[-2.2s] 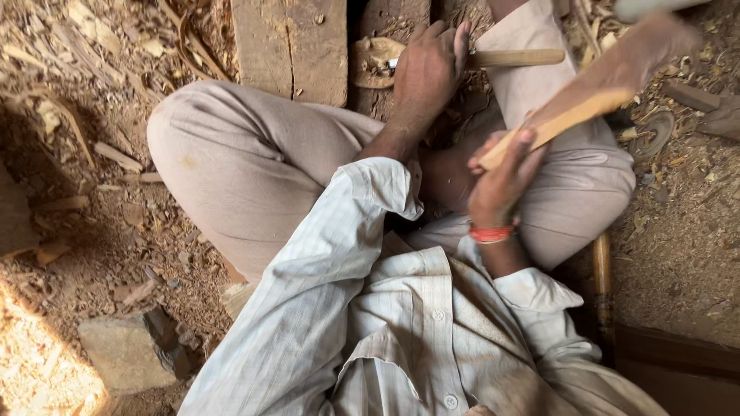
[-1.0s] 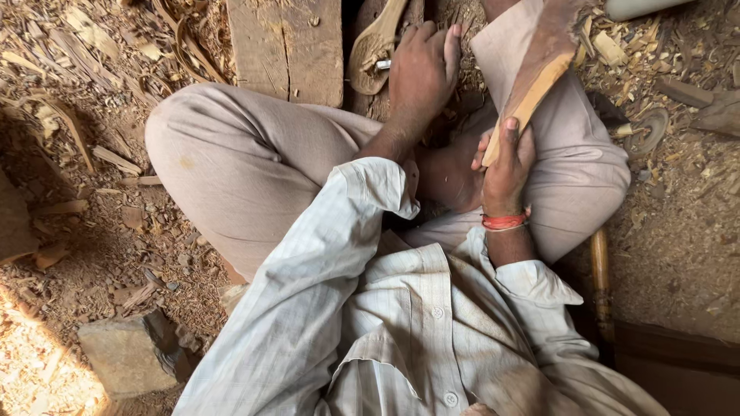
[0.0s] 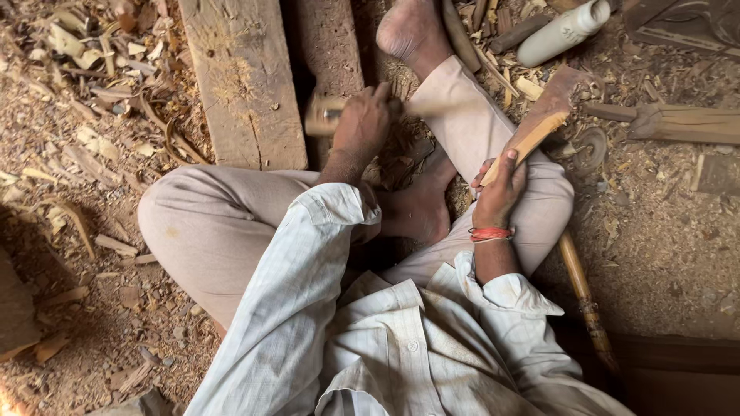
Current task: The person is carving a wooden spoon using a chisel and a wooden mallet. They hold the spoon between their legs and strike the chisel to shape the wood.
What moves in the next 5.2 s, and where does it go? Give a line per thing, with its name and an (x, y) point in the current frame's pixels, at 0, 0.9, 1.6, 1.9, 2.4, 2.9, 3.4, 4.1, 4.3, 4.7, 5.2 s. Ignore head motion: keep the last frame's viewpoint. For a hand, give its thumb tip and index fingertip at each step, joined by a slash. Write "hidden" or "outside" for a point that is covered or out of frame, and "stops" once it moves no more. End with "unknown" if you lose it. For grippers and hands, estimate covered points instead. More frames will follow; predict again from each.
wooden mallet: (539, 124) (535, 116) (529, 114) (527, 112) (551, 97) (513, 97) (505, 87) (461, 93) (489, 83) (428, 109) (460, 94)
metal chisel: (361, 111) hidden (382, 134) (380, 130) (374, 132) (370, 118) (388, 107) (368, 109) stops
left hand: (377, 120)/(380, 111) (381, 122)/(379, 115) (419, 130)/(413, 124) (415, 122)/(404, 122) (411, 129)/(401, 126) (395, 108)/(389, 103) (415, 107)/(407, 95) (377, 103)/(379, 87) (378, 104)/(381, 90) (381, 105)/(383, 94) (378, 107)/(380, 98)
right hand: (515, 152)/(502, 151) (509, 149)/(499, 147) (504, 147)/(495, 143) (503, 145)/(494, 141) (508, 162)/(503, 137) (494, 146)/(487, 136) (480, 146)/(478, 134) (447, 139)/(485, 105) (461, 144)/(501, 110) (436, 153)/(472, 116) (439, 147)/(465, 115)

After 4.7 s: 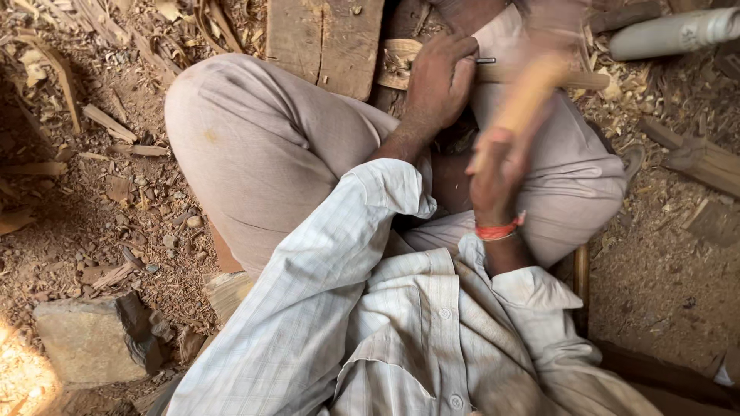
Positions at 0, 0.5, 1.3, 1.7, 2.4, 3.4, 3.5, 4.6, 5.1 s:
wooden mallet: (530, 83) (568, 79) (597, 80) (515, 77) (513, 78) (589, 81) (594, 84) (507, 83) (550, 100)
metal chisel: (451, 62) (448, 57) (459, 64) (452, 58) (442, 63) (467, 82) (458, 76) (439, 75) (446, 73)
left hand: (467, 59)/(471, 46) (461, 59)/(463, 50) (481, 64)/(481, 50) (471, 53)/(473, 40) (468, 55)/(468, 34) (495, 91)/(492, 76) (482, 79)/(483, 64) (464, 66)/(465, 56) (463, 66)/(466, 57)
right hand: (523, 136)/(569, 109) (523, 131)/(554, 103) (571, 142)/(614, 119) (515, 141)/(551, 97) (511, 135)/(541, 96) (558, 140)/(598, 118) (567, 147)/(612, 122) (530, 150)/(579, 123) (519, 143)/(555, 110)

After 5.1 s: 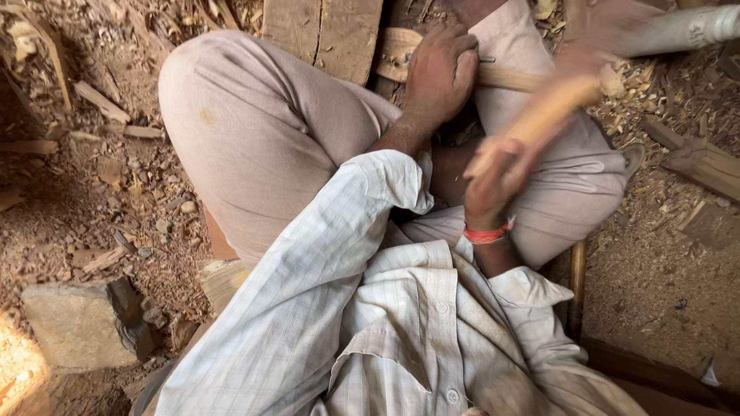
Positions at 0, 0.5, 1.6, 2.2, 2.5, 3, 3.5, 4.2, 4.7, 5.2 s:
wooden mallet: (557, 90) (528, 81) (547, 71) (516, 72) (518, 77) (557, 75) (505, 70) (493, 79) (581, 79) (583, 84)
metal chisel: (451, 58) (443, 49) (446, 53) (443, 56) (438, 53) (454, 64) (445, 49) (427, 49) (448, 49) (452, 53)
left hand: (469, 51)/(472, 42) (460, 43)/(459, 33) (464, 46)/(469, 41) (468, 42)/(470, 44) (464, 41)/(462, 44) (489, 71)/(488, 57) (465, 37)/(472, 30) (462, 42)/(466, 24) (467, 40)/(475, 17) (465, 47)/(472, 28)
right hand: (524, 134)/(561, 101) (515, 130)/(547, 103) (526, 137)/(577, 105) (502, 130)/(531, 88) (504, 128)/(532, 94) (531, 136)/(558, 107) (504, 128)/(555, 93) (487, 128)/(523, 90) (555, 139)/(607, 109) (534, 144)/(596, 125)

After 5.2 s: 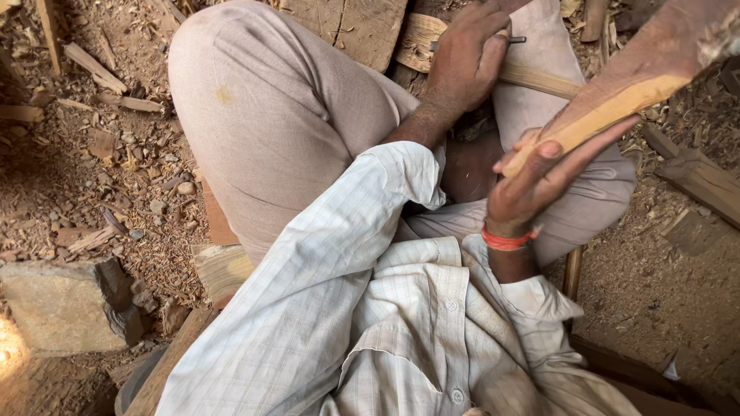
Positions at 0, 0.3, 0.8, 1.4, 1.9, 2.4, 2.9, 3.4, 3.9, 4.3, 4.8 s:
wooden mallet: (619, 88) (611, 79) (537, 67) (587, 85) (623, 98) (532, 68) (573, 89) (580, 80) (525, 69) (543, 63) (556, 76)
metal chisel: (478, 43) (474, 39) (465, 48) (475, 50) (474, 40) (461, 44) (465, 41) (483, 43) (461, 37) (468, 37) (463, 31)
left hand: (494, 38)/(500, 18) (498, 45)/(499, 34) (497, 43)/(496, 38) (503, 49)/(506, 37) (496, 38)/(502, 24) (489, 37)/(494, 25) (487, 40)/(490, 28) (511, 63)/(512, 43) (497, 26)/(504, 9) (497, 24)/(507, 4) (486, 22)/(491, 6)
right hand: (561, 147)/(623, 131) (556, 128)/(609, 106) (516, 126)/(553, 90) (555, 139)/(589, 114) (565, 166)/(636, 134) (510, 132)/(554, 91) (549, 139)/(605, 115) (546, 132)/(586, 108) (522, 136)/(573, 104) (523, 119)/(559, 81) (539, 127)/(585, 93)

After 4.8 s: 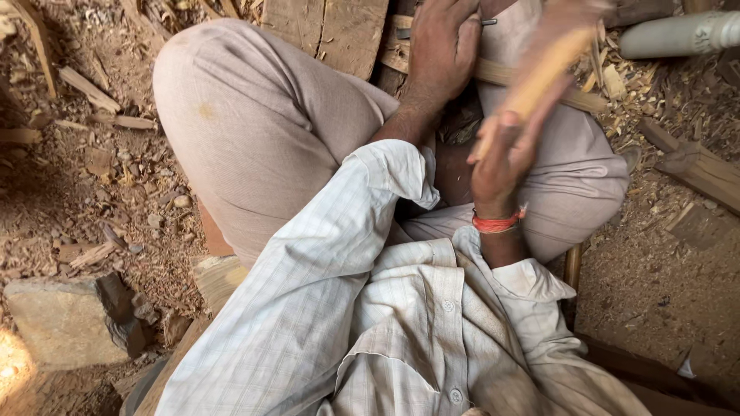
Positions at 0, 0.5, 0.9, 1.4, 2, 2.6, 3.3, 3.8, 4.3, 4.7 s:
wooden mallet: (541, 69) (613, 77) (543, 81) (563, 81) (539, 74) (519, 73) (591, 89) (517, 67) (586, 86) (592, 118)
metal chisel: (447, 28) (476, 63) (461, 53) (467, 47) (455, 54) (438, 24) (452, 48) (440, 59) (448, 41) (440, 25)
left hand: (470, 18)/(475, 3) (504, 74)/(503, 59) (485, 52)/(484, 44) (483, 49)/(484, 40) (479, 48)/(479, 39) (463, 30)/(460, 16) (473, 40)/(476, 31) (477, 45)/(477, 36) (482, 44)/(480, 33) outside
right hand: (526, 121)/(572, 85) (578, 137)/(615, 113) (534, 140)/(583, 116) (522, 134)/(573, 103) (517, 129)/(556, 98) (496, 127)/(521, 95) (532, 142)/(586, 122) (504, 128)/(542, 90) (546, 137)/(575, 113) (555, 153)/(583, 136)

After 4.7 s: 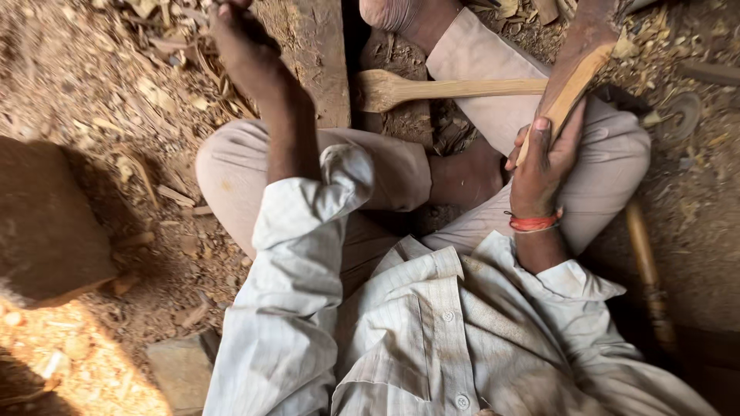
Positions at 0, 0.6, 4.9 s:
wooden mallet: (572, 72) (543, 86) (488, 81)
metal chisel: (387, 52) (371, 38) hidden
left hand: (222, 14)/outside (360, 9)/(363, 12) unknown
right hand: (541, 120)/(579, 92) (524, 119)/(559, 91) (478, 125)/(526, 91)

